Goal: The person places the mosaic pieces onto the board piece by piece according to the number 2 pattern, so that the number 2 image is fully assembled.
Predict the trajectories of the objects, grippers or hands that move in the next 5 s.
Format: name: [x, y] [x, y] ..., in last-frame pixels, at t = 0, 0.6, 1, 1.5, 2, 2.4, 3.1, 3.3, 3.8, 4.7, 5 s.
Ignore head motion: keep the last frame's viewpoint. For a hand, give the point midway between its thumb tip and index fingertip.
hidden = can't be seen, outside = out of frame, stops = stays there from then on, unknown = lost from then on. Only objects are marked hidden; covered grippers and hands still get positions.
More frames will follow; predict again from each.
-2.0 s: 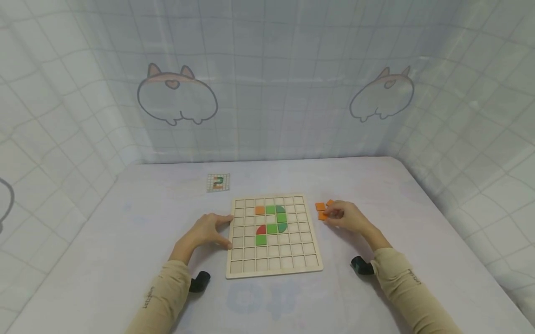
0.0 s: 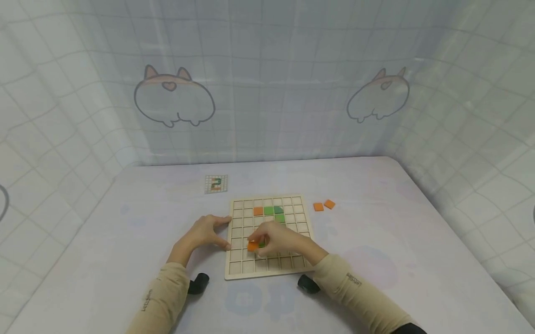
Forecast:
orange square mosaic tile: [329, 204] [329, 204] [329, 204] [329, 204] [329, 204] [329, 204] [331, 204] [332, 203] [323, 201] [285, 225] [273, 236]
right hand: [245, 249] [244, 256] [244, 258] [249, 259] [249, 258] [269, 226] [323, 206] [325, 206] [318, 205] [278, 227] [267, 239]

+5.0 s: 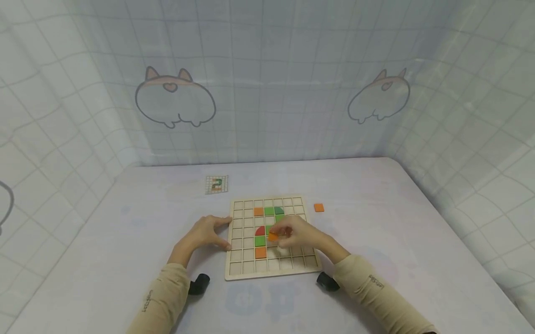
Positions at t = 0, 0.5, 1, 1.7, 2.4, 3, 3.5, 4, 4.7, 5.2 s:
orange square mosaic tile: [273, 237] [265, 252] [266, 256] [270, 254] stops
orange square mosaic tile: [318, 208] [318, 208] [318, 208] [318, 208] [318, 208] [318, 208] [318, 208] [317, 210] [302, 214] [291, 221]
right hand: [267, 239] [254, 256] [254, 263] [259, 259] [272, 241] [315, 204] [316, 208] [314, 211] [299, 216] [285, 223]

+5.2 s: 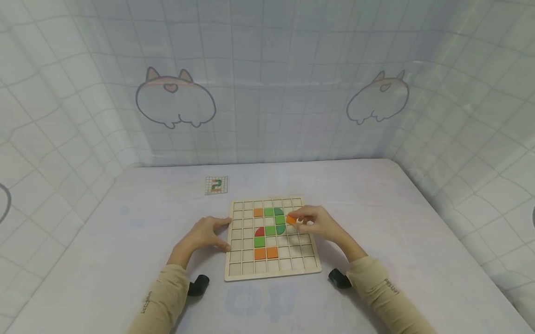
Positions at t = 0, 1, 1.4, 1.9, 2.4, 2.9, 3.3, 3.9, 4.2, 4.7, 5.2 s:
orange square mosaic tile: [291, 220] [272, 259] [272, 259] [279, 259] [283, 259] [283, 259] [282, 255] [283, 251] stops
right hand: [285, 223] [263, 262] [263, 263] [269, 263] [273, 265] [273, 265] [270, 261] [272, 256] [270, 257] [271, 256] [275, 254]

